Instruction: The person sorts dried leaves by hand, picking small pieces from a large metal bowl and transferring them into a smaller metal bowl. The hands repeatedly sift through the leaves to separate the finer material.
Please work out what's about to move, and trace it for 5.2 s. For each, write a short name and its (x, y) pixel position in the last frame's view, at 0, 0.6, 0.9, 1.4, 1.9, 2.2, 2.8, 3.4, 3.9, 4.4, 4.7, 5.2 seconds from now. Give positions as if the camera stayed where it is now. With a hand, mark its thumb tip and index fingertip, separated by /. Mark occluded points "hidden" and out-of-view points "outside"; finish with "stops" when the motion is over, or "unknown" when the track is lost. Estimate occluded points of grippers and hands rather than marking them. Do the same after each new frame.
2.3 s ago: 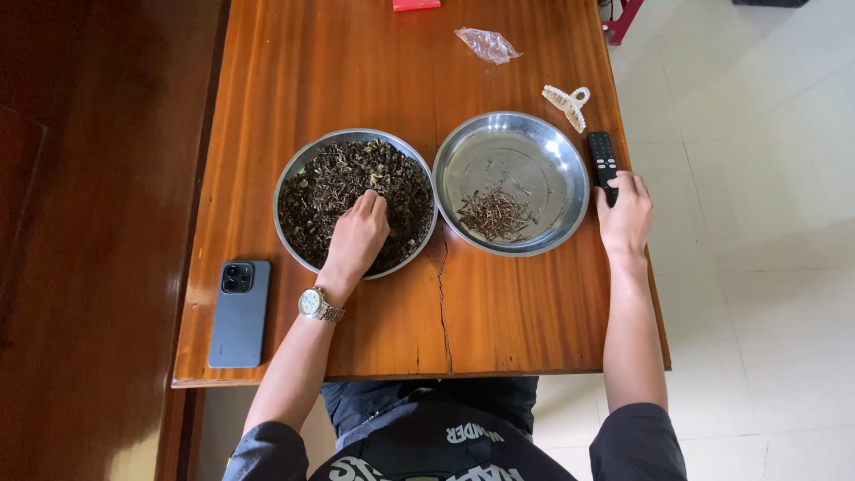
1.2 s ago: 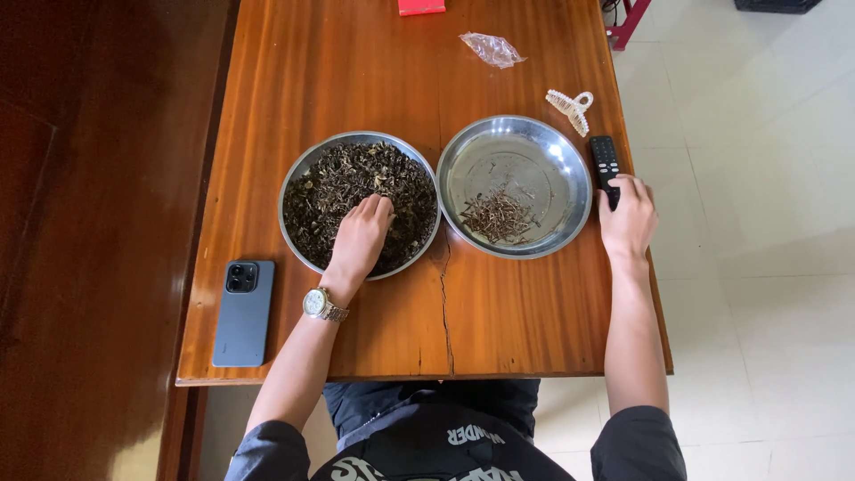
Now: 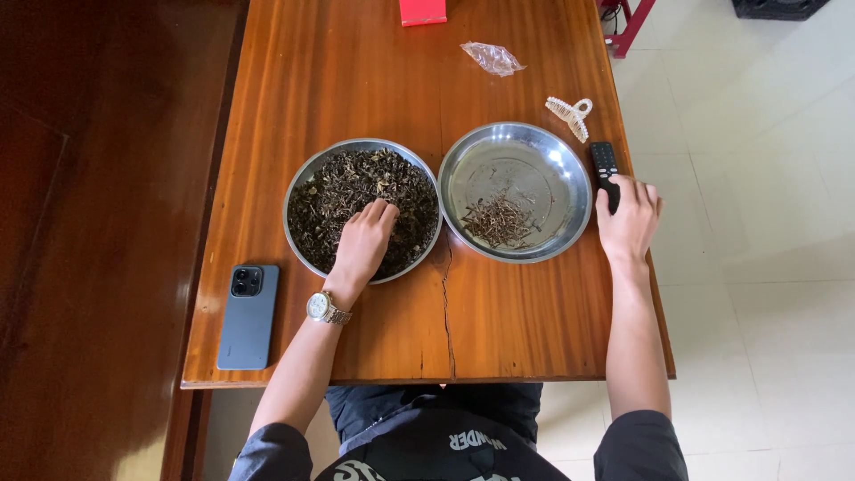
left hand: (393, 220)/(393, 218) (393, 220)/(393, 219) (394, 220)/(393, 219) (394, 222)/(394, 219) (394, 221)/(394, 218) (395, 221)/(394, 219) (396, 221)/(394, 219) (399, 224)/(387, 225) (388, 213)/(384, 219) (381, 207)/(382, 210) (364, 223)/(364, 222) (370, 231)/(362, 223)
right hand: (603, 190)/(610, 181) (606, 195)/(614, 183) (606, 194)/(615, 183) (603, 195)/(608, 187) (604, 194)/(605, 190) (604, 195)/(606, 191) (607, 192)/(615, 188) (614, 182)/(614, 180) (405, 226)/(405, 214) (408, 213)/(408, 213) (482, 198)/(483, 203) (481, 211)/(484, 216)

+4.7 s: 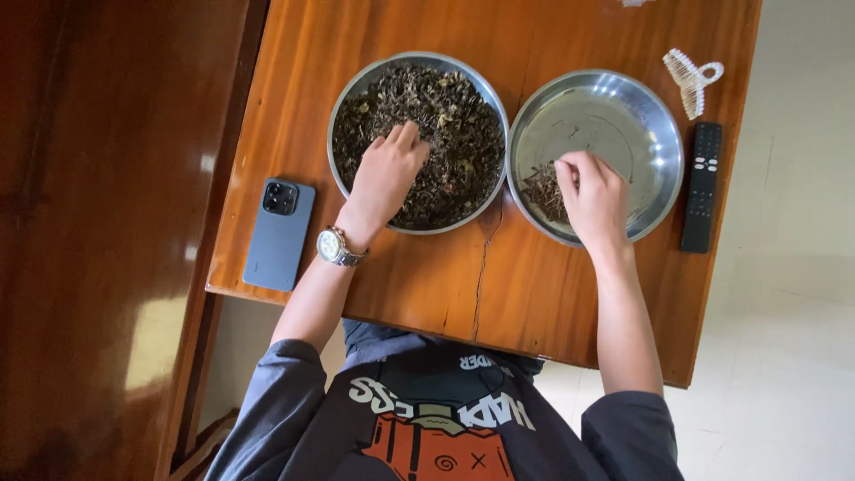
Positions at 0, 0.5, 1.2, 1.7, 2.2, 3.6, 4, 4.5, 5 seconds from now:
left hand: (417, 157)/(417, 157) (420, 166)/(413, 155) (428, 160)/(428, 153) (443, 163)/(448, 154) (494, 220)/(497, 218) (415, 128)/(423, 112) (426, 151)/(422, 148) (435, 163)/(432, 151) (434, 162)/(426, 159)
right hand: (562, 161)/(560, 167) (554, 175)/(555, 181) (546, 183)/(548, 192) (537, 187)/(537, 193) (501, 214)/(503, 225) (539, 178)/(558, 203) stops

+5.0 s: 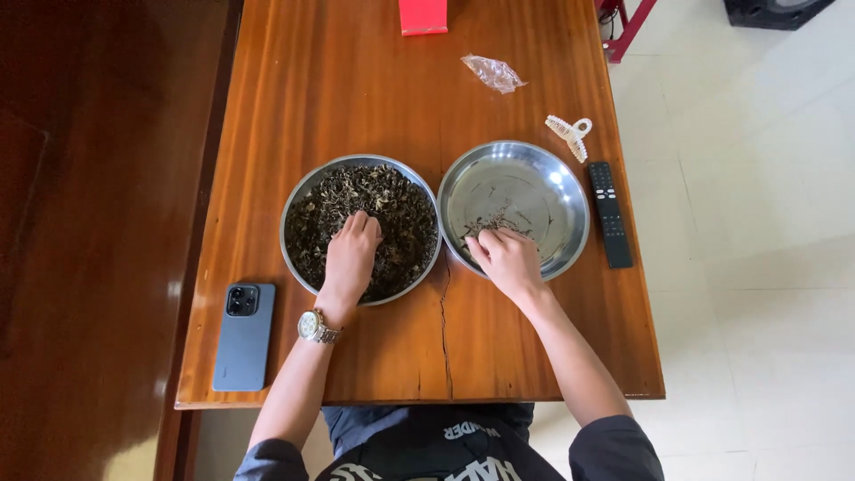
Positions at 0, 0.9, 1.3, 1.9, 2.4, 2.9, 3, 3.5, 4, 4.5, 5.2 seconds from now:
left hand: (380, 241)/(372, 239) (435, 272)/(432, 270) (418, 264)/(418, 263) (373, 250)/(370, 240) (374, 245)/(367, 222) (381, 245)/(366, 232) (381, 256)/(360, 245) (376, 239)/(367, 240) (383, 232)/(374, 236) (415, 253)/(412, 254) (429, 269)/(433, 267)
right hand: (469, 240)/(489, 256) (441, 268)/(447, 268) (466, 246)/(469, 256) (483, 233)/(501, 253) (478, 234)/(498, 253) (480, 234)/(497, 254) (479, 233)/(496, 254) (480, 234)/(497, 254) (479, 234)/(496, 254) (455, 254)/(454, 253) (444, 262)/(443, 274)

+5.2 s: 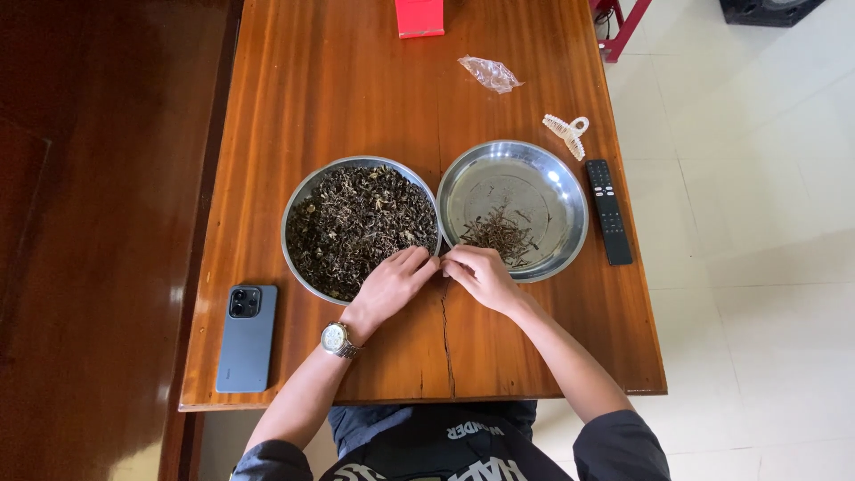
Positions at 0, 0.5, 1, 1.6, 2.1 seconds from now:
left hand: (428, 268)/(432, 266) (427, 264)/(426, 261) (388, 234)/(375, 242) (378, 222)/(370, 233) (435, 268)/(433, 271)
right hand: (443, 260)/(443, 272) (450, 255)/(450, 268) (493, 221)/(499, 227) (490, 215)/(503, 225) (441, 262)/(449, 271)

